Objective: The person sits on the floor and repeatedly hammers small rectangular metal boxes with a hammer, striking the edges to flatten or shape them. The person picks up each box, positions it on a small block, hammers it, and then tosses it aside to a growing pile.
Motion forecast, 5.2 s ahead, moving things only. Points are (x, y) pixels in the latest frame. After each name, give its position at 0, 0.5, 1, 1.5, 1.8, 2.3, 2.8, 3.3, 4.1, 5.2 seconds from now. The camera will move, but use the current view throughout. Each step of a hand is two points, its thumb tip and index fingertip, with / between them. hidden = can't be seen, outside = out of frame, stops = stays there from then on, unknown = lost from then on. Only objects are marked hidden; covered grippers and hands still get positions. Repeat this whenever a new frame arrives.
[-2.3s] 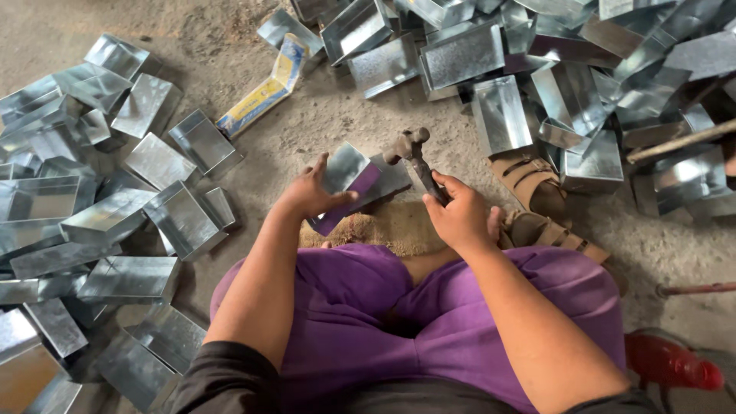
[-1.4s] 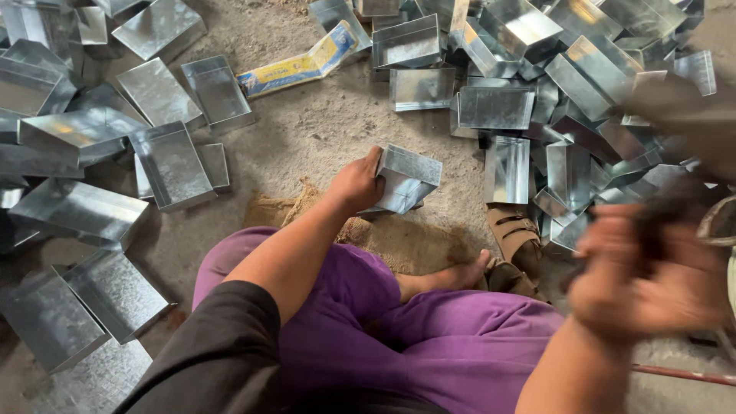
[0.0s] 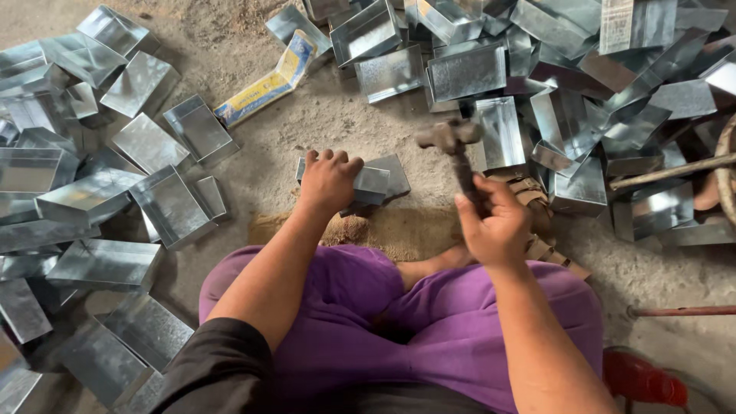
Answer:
ball-peen hammer: (462, 173) (428, 175) (426, 176) (430, 177) (469, 157) (402, 173) (606, 190) (367, 147) (478, 165) (399, 199)
small rectangular metal box: (345, 182) (343, 180) (349, 181) (335, 179) (334, 178) (333, 176) (375, 177) (376, 174) (342, 180) (337, 181)
left hand: (348, 177)/(359, 167) (344, 167)/(344, 154) (354, 183)/(351, 150) (334, 167)/(340, 154) (339, 171)/(348, 160) (338, 167)/(344, 159) (353, 178)/(352, 164) (357, 176)/(354, 162) (347, 173)/(357, 166) (349, 216)/(337, 148)
right hand: (456, 198)/(465, 180) (429, 199)/(437, 181) (426, 199)/(435, 181) (430, 198)/(439, 180) (464, 188)/(475, 172) (408, 191)/(416, 176) (606, 183)/(588, 187) (377, 181)/(383, 160) (460, 197)/(474, 187) (405, 212)/(414, 202)

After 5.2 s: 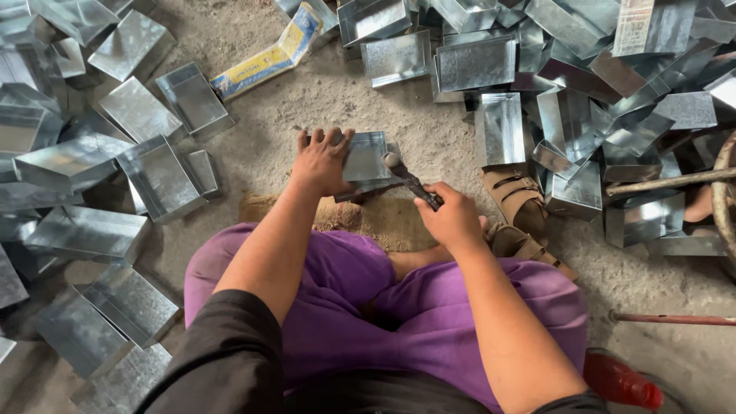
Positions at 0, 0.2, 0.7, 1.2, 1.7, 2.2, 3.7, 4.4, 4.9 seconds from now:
ball-peen hammer: (413, 184) (431, 169) (420, 165) (519, 169) (445, 173) (454, 176) (407, 188) (395, 196) (393, 193)
small rectangular metal box: (348, 161) (350, 164) (351, 172) (334, 179) (343, 163) (350, 168) (340, 162) (486, 183) hidden
left hand: (358, 198)/(350, 127) (356, 206)/(352, 136) (353, 213)/(355, 144) (343, 164)/(319, 145) (357, 200)/(339, 130) (348, 189)/(347, 135) (347, 200)/(344, 132) (426, 193)/(501, 138) (322, 218)/(319, 163)
right hand: (418, 197)/(428, 188) (432, 188)/(441, 178) (420, 181)/(428, 171) (491, 196)/(499, 187) (440, 182)/(445, 173) (449, 180)/(453, 177) (411, 202)/(418, 185) (392, 209)/(399, 189) (391, 219)/(399, 202)

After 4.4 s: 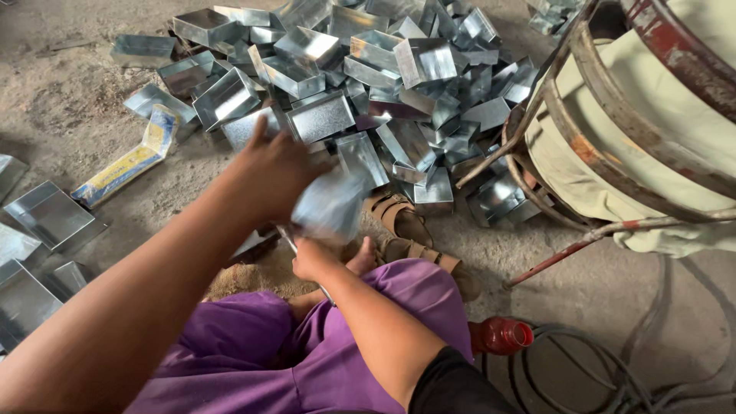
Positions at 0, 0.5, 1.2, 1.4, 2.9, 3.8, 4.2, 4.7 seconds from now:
ball-peen hammer: (292, 246) (290, 244) (329, 239) (332, 240) (295, 188) (299, 213) (305, 219) (309, 182)
small rectangular metal box: (21, 301) (21, 301) (21, 301) (39, 305) (211, 219) (221, 222) (232, 228) (222, 213)
left hand: (282, 228)/(327, 168) (215, 286)/(201, 237) (94, 342)/(45, 323) (86, 331)/(87, 319) (242, 253)/(222, 194) (247, 253)/(224, 198) (226, 215)/(237, 207) (235, 205)/(241, 200)
right hand: (293, 259)/(295, 239) (294, 268)/(298, 250) (319, 250)/(325, 247) (322, 250)/(329, 250) (295, 214)/(292, 189) (308, 233)/(309, 216) (312, 240)/(314, 223) (309, 209)/(314, 190)

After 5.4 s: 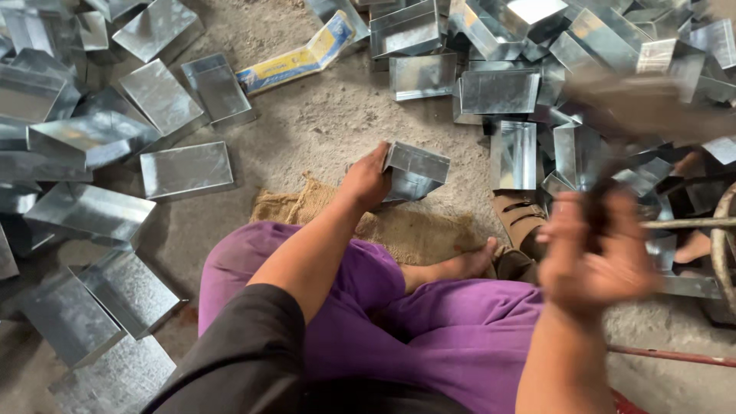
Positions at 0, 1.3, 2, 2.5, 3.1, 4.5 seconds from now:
ball-peen hammer: (609, 173) (459, 191) (473, 189) (539, 198) (455, 198) (445, 188)
small rectangular metal box: (414, 171) (375, 171) (370, 168) (351, 185) (365, 172) (368, 169)
left hand: (387, 167)/(389, 148) (380, 165)/(393, 159) (378, 213)/(375, 142) (364, 174)/(337, 146) (381, 202)/(366, 143) (370, 160)/(378, 157)
right hand: (575, 210)/(612, 190) (456, 213)/(469, 195) (463, 213)/(478, 194) (512, 220)/(520, 216) (449, 214)/(457, 201) (446, 210)/(456, 199)

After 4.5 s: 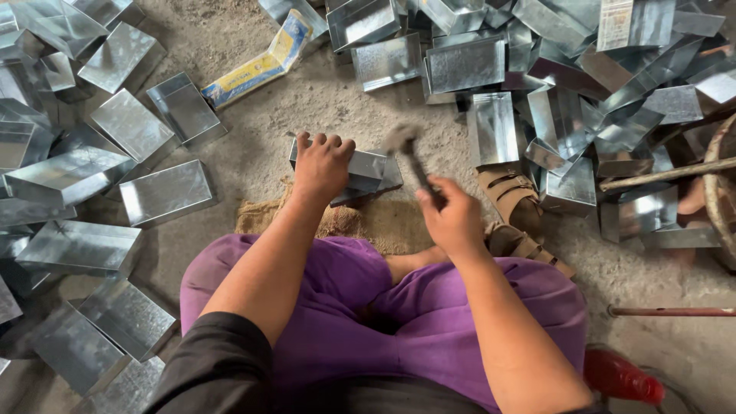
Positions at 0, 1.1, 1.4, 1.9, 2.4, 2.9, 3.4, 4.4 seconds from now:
ball-peen hammer: (417, 173) (445, 165) (499, 164) (445, 168) (431, 173) (402, 163) (423, 178) (418, 174)
small rectangular metal box: (340, 166) (378, 167) (337, 168) (338, 171) (331, 171) (338, 178) (328, 173) (329, 180)
left hand: (341, 157)/(348, 151) (347, 164)/(350, 142) (337, 158)/(349, 153) (336, 155)/(352, 143) (340, 210)/(329, 141) (337, 213)/(337, 149) (337, 208)/(324, 142) (338, 170)/(314, 146)
right hand: (421, 195)/(431, 182) (439, 191)/(450, 164) (479, 195)/(494, 180) (438, 189)/(451, 177) (426, 197)/(433, 182) (402, 182)/(413, 170) (421, 195)/(430, 181) (418, 192)/(423, 176)

